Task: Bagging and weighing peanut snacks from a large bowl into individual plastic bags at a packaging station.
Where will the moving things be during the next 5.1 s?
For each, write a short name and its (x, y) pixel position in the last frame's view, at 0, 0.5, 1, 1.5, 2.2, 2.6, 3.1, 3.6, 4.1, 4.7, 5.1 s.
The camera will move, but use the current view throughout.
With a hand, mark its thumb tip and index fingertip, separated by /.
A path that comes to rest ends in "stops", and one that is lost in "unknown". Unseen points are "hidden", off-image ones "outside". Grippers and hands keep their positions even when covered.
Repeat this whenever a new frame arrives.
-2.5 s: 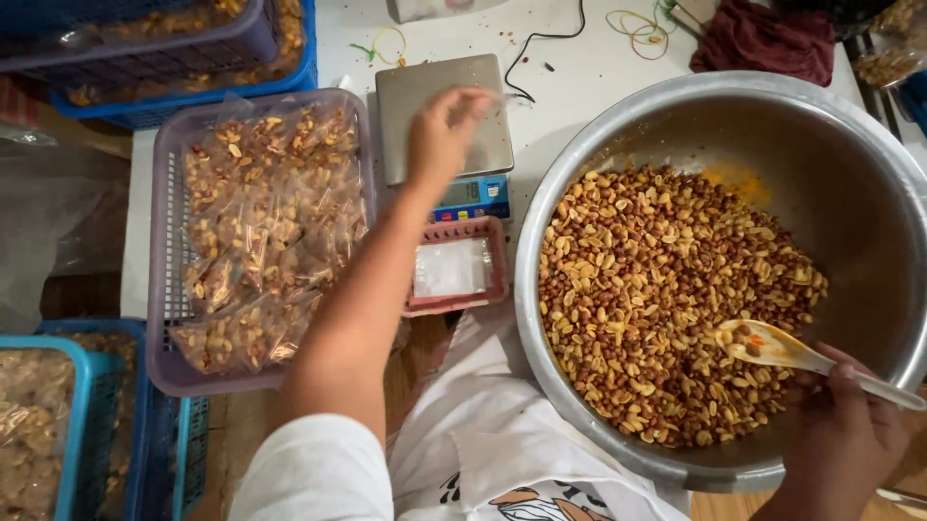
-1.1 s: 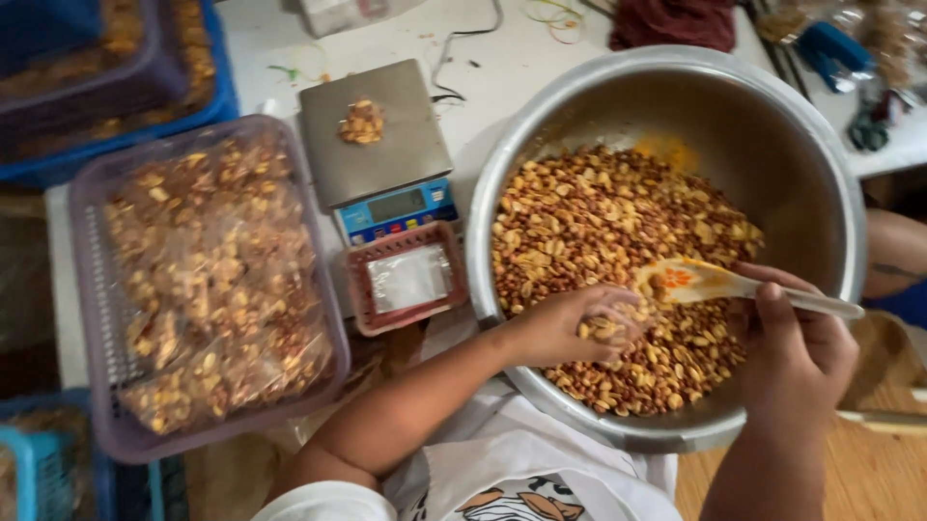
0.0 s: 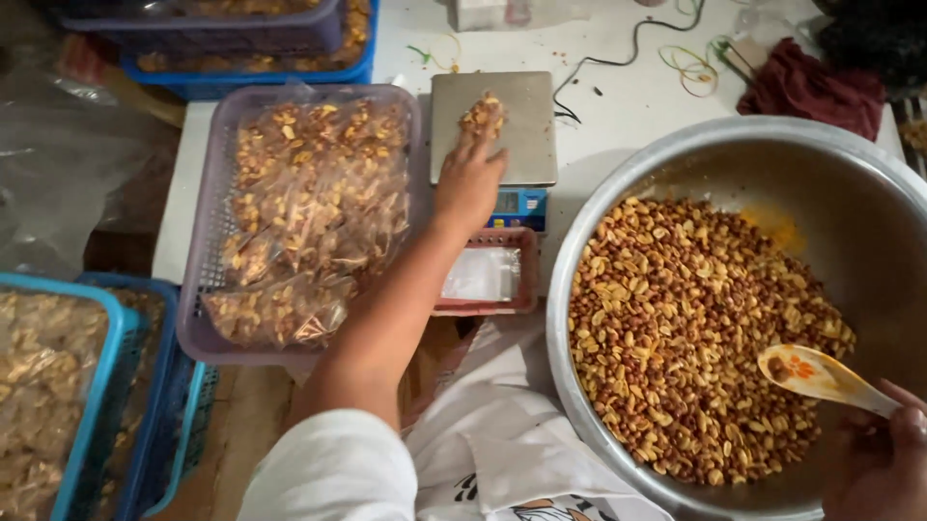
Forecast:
white plastic spoon: (843, 385) (804, 378) (764, 371) (725, 364) (778, 372) (722, 383) (777, 384) (787, 373) (837, 362) (803, 400) (745, 391)
small clear peanut bag: (482, 116) (378, 129) hidden hidden hidden hidden hidden hidden hidden hidden hidden
small clear peanut bag: hidden hidden hidden (486, 273) (682, 357) (661, 273) (482, 155) stops
small clear peanut bag: hidden hidden hidden hidden hidden hidden hidden (499, 272) (691, 350) (586, 164) (502, 114)
left hand: (492, 171)/(508, 158) (382, 114)/(342, 81) (469, 202)/(466, 182) (468, 282)/(482, 258) (678, 386)/(686, 360) (658, 261)/(673, 274) (516, 215)/(509, 189) (486, 261)/(488, 252) (699, 375)/(693, 367) (590, 164)/(606, 169) (522, 172)/(505, 146)

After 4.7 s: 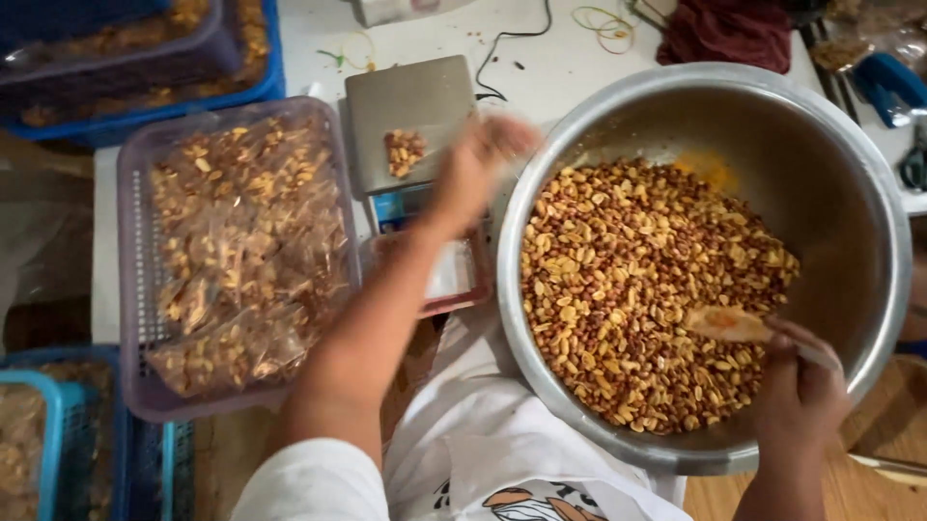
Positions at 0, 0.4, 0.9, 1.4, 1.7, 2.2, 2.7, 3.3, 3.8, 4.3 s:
white plastic spoon: (756, 330) (706, 331) (756, 313) (780, 308) (732, 326) (738, 330) (761, 328) (701, 323) (752, 296) (712, 336)
small clear peanut bag: (407, 149) (408, 147) (591, 273) (634, 314) (425, 155) (325, 127) (295, 161) hidden hidden hidden
small clear peanut bag: (504, 140) (417, 104) (417, 104) (417, 104) (417, 104) (336, 135) (301, 169) hidden hidden hidden
small clear peanut bag: hidden hidden hidden hidden hidden hidden hidden (448, 265) (617, 317) (594, 232)
left hand: (512, 139)/(527, 141) (452, 159)/(429, 136) (596, 290)/(604, 294) (625, 320)/(643, 313) (443, 160)/(451, 151) (322, 104)/(294, 73) (333, 175)/(313, 152) (422, 272)/(438, 249) (625, 337)/(622, 325) (584, 230)/(597, 230)
right hand: (788, 341)/(773, 323) (726, 334)/(714, 325) (787, 313)/(766, 302) (815, 308)/(800, 295) (760, 326)/(745, 315) (769, 328)/(757, 322) (800, 326)/(782, 317) (716, 316)/(694, 316) (790, 313)/(764, 304) (700, 337)/(691, 346)

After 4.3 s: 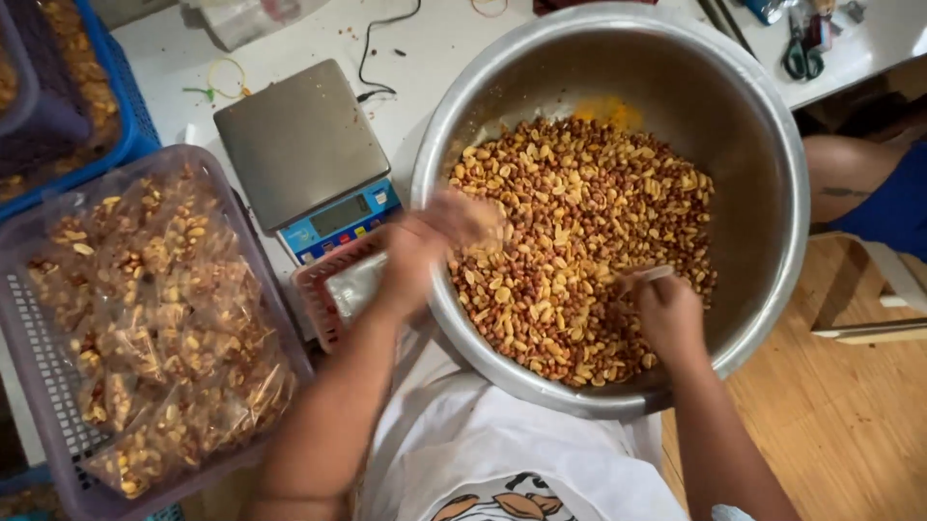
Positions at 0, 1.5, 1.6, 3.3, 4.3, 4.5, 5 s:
white plastic spoon: (645, 276) (600, 246) (612, 249) (667, 278) (621, 239) (601, 254) (672, 242)
small clear peanut bag: (475, 223) (310, 179) (310, 179) hidden hidden hidden hidden
small clear peanut bag: hidden (544, 274) (554, 277) (286, 146) stops
small clear peanut bag: hidden hidden hidden hidden (515, 294) (531, 288) (308, 189)
left hand: (475, 219)/(487, 215) (556, 308)/(550, 282) (555, 310)/(555, 273) (263, 246)/(262, 240) (535, 305)/(534, 298) (534, 310)/(545, 282) (338, 197)/(350, 183)
right hand: (633, 281)/(628, 291) (641, 252)/(616, 250) (645, 258)/(620, 253) (681, 274)/(675, 279) (652, 248)/(625, 254) (628, 264)/(603, 261) (706, 240)/(689, 231)

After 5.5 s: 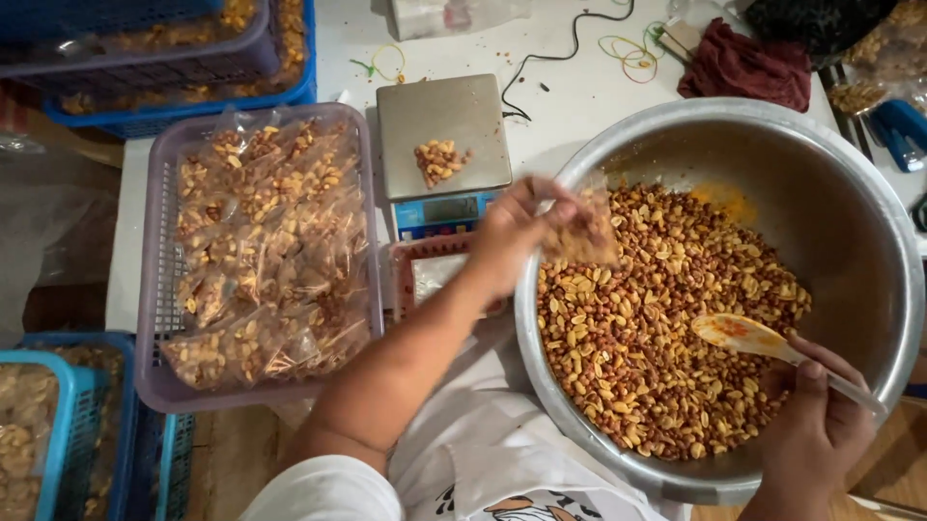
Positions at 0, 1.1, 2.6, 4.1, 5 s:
white plastic spoon: (782, 352) (709, 371) (754, 376) stops
small clear peanut bag: (582, 229) (446, 120) (424, 129) (610, 322) (606, 340)
small clear peanut bag: (442, 161) (442, 161) (479, 189) (426, 142) (426, 142)
left hand: (568, 205)/(557, 190) (463, 119)/(469, 121) (489, 190)/(495, 184) (602, 297)/(622, 305) (603, 290)/(631, 310)
right hand: (816, 359)/(800, 344) (731, 370)/(716, 366) (784, 374)/(762, 365) stops

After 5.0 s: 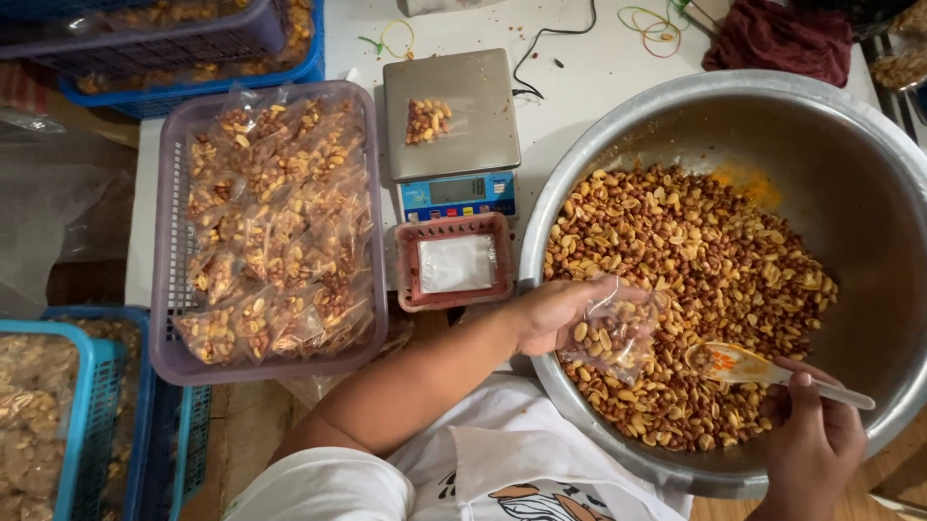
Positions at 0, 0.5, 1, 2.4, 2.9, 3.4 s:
white plastic spoon: (775, 375) (773, 375) (771, 363) (781, 356) (773, 369) (769, 377)
small clear peanut bag: (430, 120) (430, 120) (460, 127) (421, 106) (195, 156) hidden
left hand: (614, 278)/(643, 300) (466, 136)/(456, 110) (465, 123)/(470, 118) (443, 118)/(443, 97) (226, 143)/(231, 150) (465, 241)/(459, 240)
right hand: (803, 373)/(783, 365) (804, 374)/(786, 365) (802, 360)/(786, 355) (813, 355)/(795, 347) unknown

